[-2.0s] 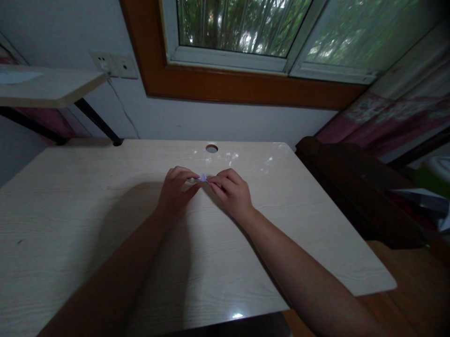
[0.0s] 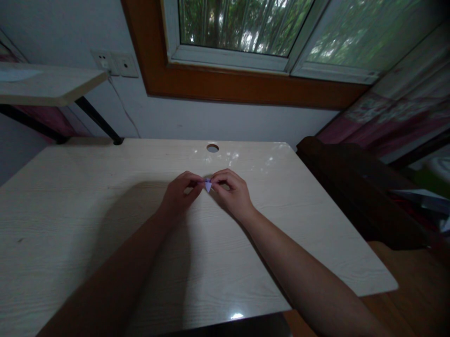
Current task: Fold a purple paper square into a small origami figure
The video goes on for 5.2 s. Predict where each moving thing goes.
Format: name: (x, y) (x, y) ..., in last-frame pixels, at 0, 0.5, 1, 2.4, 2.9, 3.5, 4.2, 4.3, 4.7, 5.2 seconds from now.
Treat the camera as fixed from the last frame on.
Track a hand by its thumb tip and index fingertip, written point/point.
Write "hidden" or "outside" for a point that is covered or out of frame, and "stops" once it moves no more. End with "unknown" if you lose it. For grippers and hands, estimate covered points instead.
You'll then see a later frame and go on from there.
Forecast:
left hand: (204, 185)/(204, 183) (201, 181)/(203, 179) (202, 182)/(202, 181) (202, 185)/(204, 185) (204, 185)/(205, 186) (204, 184)/(204, 180) (205, 184)/(205, 181) (205, 184)/(204, 184) (201, 183)/(200, 182) (203, 185)/(198, 174)

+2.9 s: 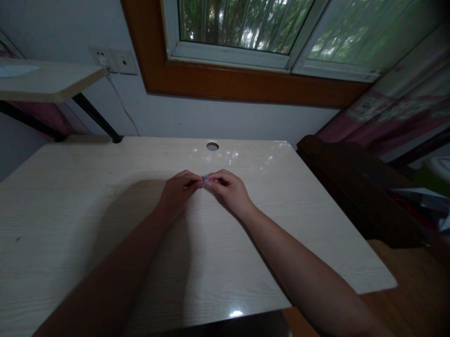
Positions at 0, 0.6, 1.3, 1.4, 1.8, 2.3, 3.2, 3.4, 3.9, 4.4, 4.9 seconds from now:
left hand: (204, 183)/(204, 184) (203, 182)/(204, 179) (205, 182)/(205, 180) (204, 182)/(204, 182) (201, 182)/(199, 180) (202, 183)/(198, 173) (201, 182)/(203, 180) (201, 182)/(202, 180) (202, 183)/(203, 182) (203, 185)/(201, 180) (201, 182)/(198, 176)

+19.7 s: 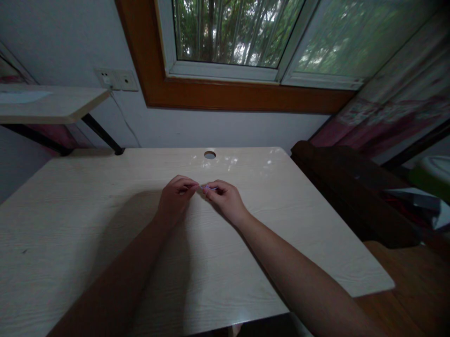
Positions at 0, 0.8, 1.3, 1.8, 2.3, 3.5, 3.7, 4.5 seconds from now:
left hand: (199, 186)/(199, 187) (197, 191)/(201, 190) (197, 185)/(200, 190) (200, 189)/(200, 192) (198, 187)/(200, 193) (199, 193)/(204, 191) (201, 191)/(203, 193) (201, 190)/(200, 197)

